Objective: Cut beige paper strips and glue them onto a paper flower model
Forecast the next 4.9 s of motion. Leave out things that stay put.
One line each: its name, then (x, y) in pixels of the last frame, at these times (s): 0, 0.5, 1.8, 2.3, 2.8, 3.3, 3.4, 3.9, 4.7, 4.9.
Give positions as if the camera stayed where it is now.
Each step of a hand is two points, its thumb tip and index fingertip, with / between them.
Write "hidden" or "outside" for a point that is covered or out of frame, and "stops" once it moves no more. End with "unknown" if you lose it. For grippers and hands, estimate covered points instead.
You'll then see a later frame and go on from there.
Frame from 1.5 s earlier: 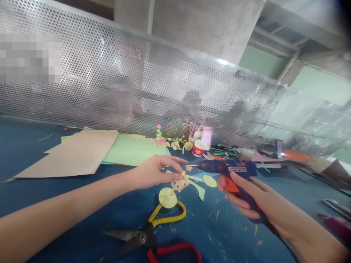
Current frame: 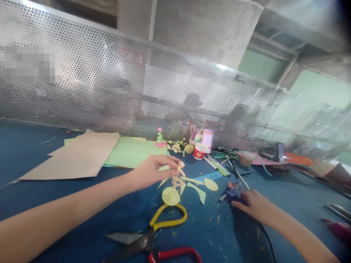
blue hot glue gun: (239, 197) hidden (247, 205) stops
beige spiral paper model with yellow base: (176, 182) (179, 175) (185, 181) (179, 185) (178, 185) (178, 184) (178, 184) (182, 189) (184, 193) (183, 194)
left hand: (179, 174)/(182, 172) (181, 170)/(185, 168) (187, 177)/(192, 176) (184, 175)/(185, 173) (183, 175)/(185, 174) (182, 175)/(184, 173) (183, 175)/(184, 172) (182, 173)/(186, 173) (183, 180)/(187, 178) (182, 180)/(186, 179)
right hand: (235, 199)/(240, 198) (192, 161)/(185, 163) (196, 168)/(189, 168) (191, 175)/(190, 171) (190, 174)/(189, 171) (189, 176)/(188, 174) (188, 175)/(188, 173) (190, 170)/(187, 170) (189, 177)/(185, 173) (188, 177)/(182, 173)

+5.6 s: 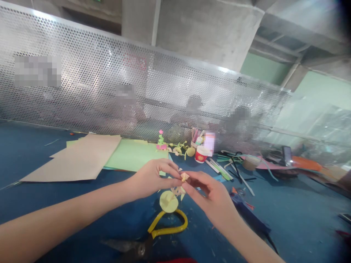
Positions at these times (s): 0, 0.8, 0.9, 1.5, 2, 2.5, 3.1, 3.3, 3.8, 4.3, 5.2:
beige spiral paper model with yellow base: (175, 191) (177, 190) (178, 191) (178, 209) (174, 218) (190, 185) (193, 175) (186, 173) (183, 174) (180, 172) (189, 154)
left hand: (183, 185)/(185, 182) (183, 185)/(184, 183) (182, 182)/(184, 181) (176, 179)/(182, 182) (176, 191)/(182, 193) (175, 175)/(183, 174) (186, 197)/(191, 191) (184, 192)/(190, 188) (182, 194)/(186, 189) (179, 195)/(183, 185) (169, 181)/(171, 177)
right hand: (185, 185)/(181, 175) (184, 186)/(180, 178) (185, 186)/(179, 176) (183, 192)/(174, 193) (174, 223)/(168, 216) (192, 179)/(190, 177) (194, 173)/(190, 170) (195, 174)/(190, 171) (190, 171)/(187, 168) (182, 168)/(182, 167) (190, 152)/(190, 151)

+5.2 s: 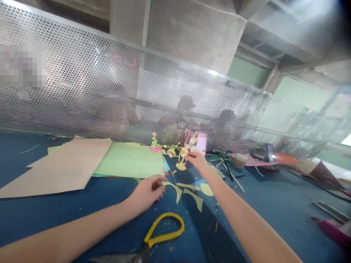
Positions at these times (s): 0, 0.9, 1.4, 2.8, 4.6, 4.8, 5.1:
right hand: (185, 155)/(185, 154) (192, 157)/(191, 156) (190, 162)/(190, 161) (180, 153)/(180, 151) (182, 155)/(182, 154) stops

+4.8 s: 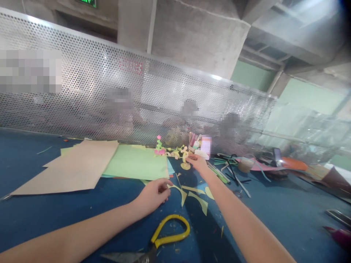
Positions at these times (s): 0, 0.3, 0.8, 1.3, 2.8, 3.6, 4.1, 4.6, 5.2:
beige spiral paper model with yellow base: (185, 158) (186, 158) (187, 157) (188, 158) (190, 158) (185, 173) (186, 161) (194, 161) (194, 161)
right hand: (187, 158)/(187, 156) (188, 158)/(188, 157) (188, 155)/(190, 153) (187, 158)/(188, 157) (193, 158)/(194, 157) (189, 165)/(190, 164) (191, 164)/(191, 161) (190, 169)/(191, 167) (191, 168)/(191, 166)

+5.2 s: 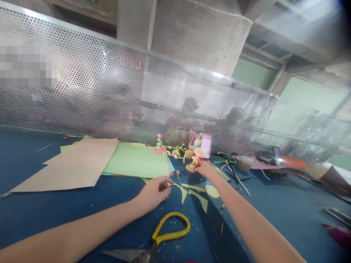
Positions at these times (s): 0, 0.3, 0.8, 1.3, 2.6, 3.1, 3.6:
blue hot glue gun: hidden hidden (236, 208) hidden (246, 213) stops
scissors with yellow and red handles: (154, 244) (154, 244) (154, 244) (154, 244) (191, 223) (202, 200) (209, 186)
left hand: (171, 189)/(174, 185) (171, 189)/(173, 186) (171, 190)/(174, 187) (174, 194)/(176, 192) (135, 181)/(137, 177) (136, 177)/(137, 178) (138, 179)/(137, 182)
right hand: (191, 166)/(191, 164) (191, 167)/(191, 165) (202, 171)/(203, 171) unknown

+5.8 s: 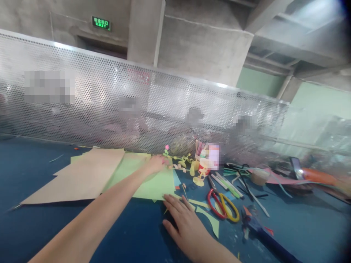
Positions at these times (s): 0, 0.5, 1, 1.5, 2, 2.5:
light green paper sheet: (146, 180) (151, 183) (148, 192) (131, 203) (117, 212) (117, 202)
green and pink paper model: (166, 153) (162, 154) (159, 154) stops
right hand: (165, 221)/(161, 203) (180, 210)/(170, 209) (180, 216)/(175, 219) (177, 236)/(168, 228) (168, 245)/(158, 241) (159, 236)/(152, 225)

